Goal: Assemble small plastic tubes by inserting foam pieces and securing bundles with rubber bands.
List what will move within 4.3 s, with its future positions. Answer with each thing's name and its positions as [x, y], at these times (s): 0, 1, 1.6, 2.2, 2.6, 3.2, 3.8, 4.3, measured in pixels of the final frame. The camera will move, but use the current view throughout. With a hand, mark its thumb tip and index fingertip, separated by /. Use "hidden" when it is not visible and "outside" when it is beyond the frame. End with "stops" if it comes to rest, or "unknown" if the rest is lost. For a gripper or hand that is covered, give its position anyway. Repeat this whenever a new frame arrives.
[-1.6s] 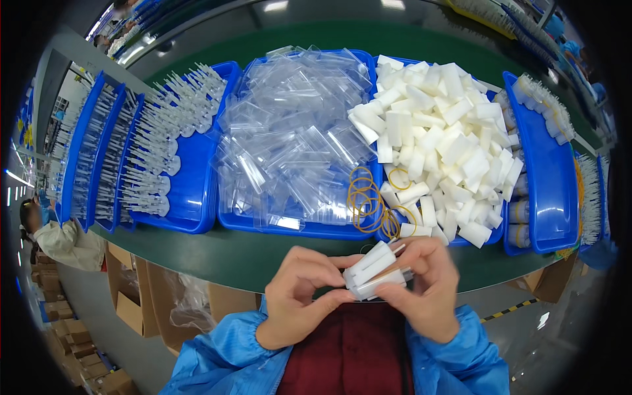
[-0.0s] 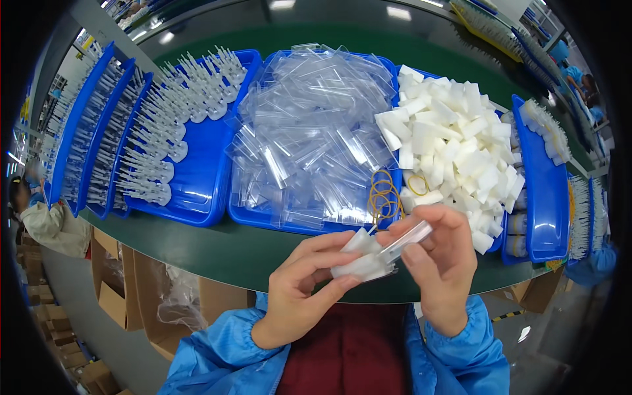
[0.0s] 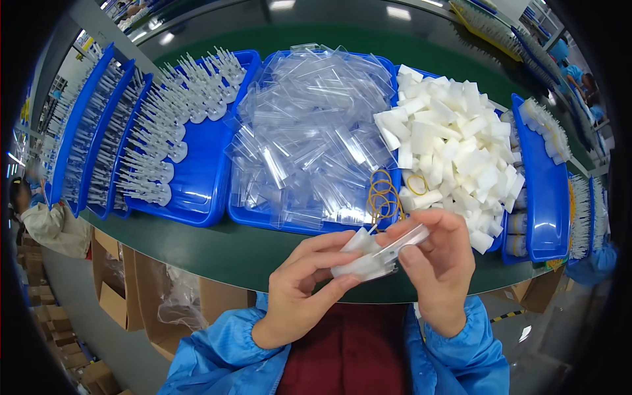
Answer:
white pronged holder with foam pieces: [363, 259] [372, 256] [389, 244] [330, 257] [327, 257] [344, 261] [359, 255] [369, 255]
clear plastic sleeve: [403, 245] [392, 259] [397, 248] hidden hidden hidden hidden hidden
clear plastic sleeve: hidden hidden hidden hidden [358, 179] [378, 171] [394, 254] [396, 254]
left hand: [351, 279]/[357, 255] [363, 271]/[367, 244] [383, 292]/[377, 237] [327, 281]/[324, 253] [321, 281]/[318, 252] [338, 283]/[340, 259] [357, 276]/[362, 251] [365, 274]/[374, 247]
right hand: [400, 250]/[414, 212] [388, 265]/[398, 242] [375, 270]/[407, 216] [359, 246]/[356, 202] [352, 200]/[353, 173] [372, 199]/[381, 155] [388, 265]/[408, 228] [390, 264]/[407, 232]

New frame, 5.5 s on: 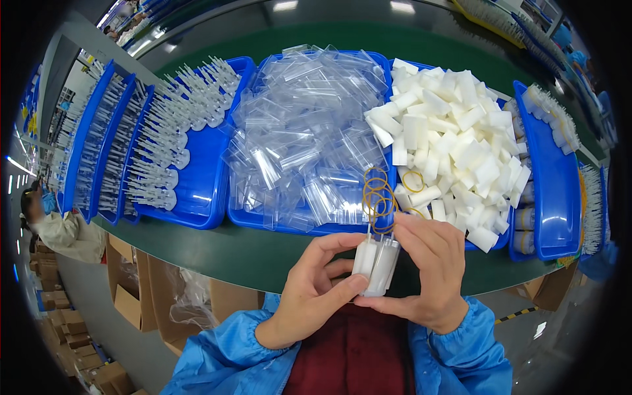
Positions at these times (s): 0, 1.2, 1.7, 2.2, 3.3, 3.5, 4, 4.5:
white pronged holder with foam pieces: [375, 266] [330, 266] [351, 262] [356, 258] [371, 255] [377, 264] [329, 272] [328, 270]
clear plastic sleeve: hidden [349, 194] [395, 245] [389, 262] [376, 257] [387, 267] hidden hidden
clear plastic sleeve: hidden [318, 207] [318, 207] [318, 207] [318, 207] [318, 207] [318, 207] [355, 218]
left hand: [362, 280]/[358, 235] [325, 294]/[307, 255] [343, 288]/[333, 252] [353, 279]/[354, 260] [367, 297]/[358, 238] [356, 282]/[356, 241] [328, 298]/[324, 270] [327, 294]/[323, 264]
right hand: [363, 289]/[396, 236] [349, 205]/[342, 173] [382, 261]/[393, 214] [381, 274]/[384, 239] [369, 279]/[385, 222] [370, 283]/[387, 235] [351, 253]/[362, 208] [360, 236]/[364, 188]

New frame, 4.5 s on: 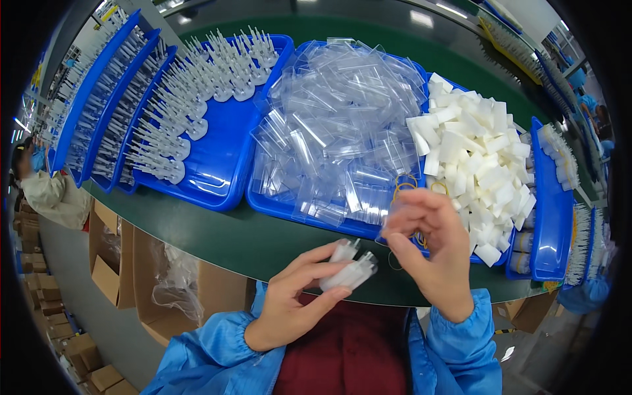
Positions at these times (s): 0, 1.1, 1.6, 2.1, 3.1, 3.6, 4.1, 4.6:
white pronged holder with foam pieces: [349, 268] [381, 262] [400, 252] [402, 283] [359, 281] [365, 263] [389, 270] [324, 243]
clear plastic sleeve: [391, 219] [411, 267] [408, 254] [411, 286] hidden hidden hidden hidden
yellow rubber band: hidden hidden hidden hidden hidden [438, 232] [436, 277] [395, 267]
left hand: [345, 292]/[344, 262] [383, 277]/[388, 255] [385, 285]/[389, 237] [382, 286]/[385, 242] [385, 308]/[376, 295] [402, 286]/[386, 263] [418, 295]/[407, 278] [374, 262]/[362, 254]
right hand: [391, 237]/[402, 191] [406, 269]/[426, 246] [393, 285]/[437, 222] [397, 300]/[427, 256] [392, 305]/[419, 247] [438, 249]/[444, 246] [412, 299]/[429, 254] [474, 315]/[457, 295]

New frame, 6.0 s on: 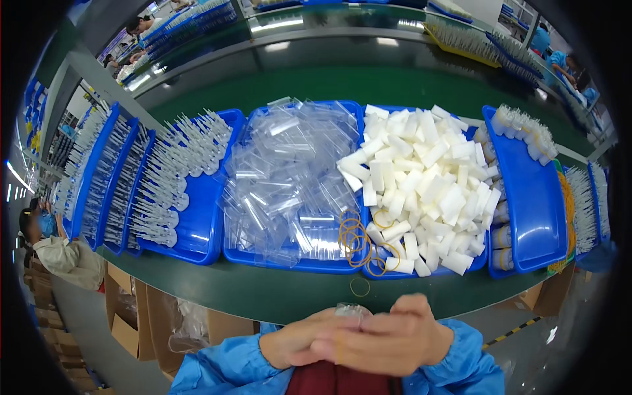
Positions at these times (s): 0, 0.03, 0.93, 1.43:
yellow rubber band: hidden hidden [353, 308] [363, 321]
left hand: [361, 312]/[371, 314] [352, 311]/[365, 310] [361, 329]/[343, 254] [352, 346]/[350, 284]
right hand: [346, 351]/[334, 335] [348, 351]/[339, 321] [359, 327]/[364, 298] [363, 346]/[369, 285]

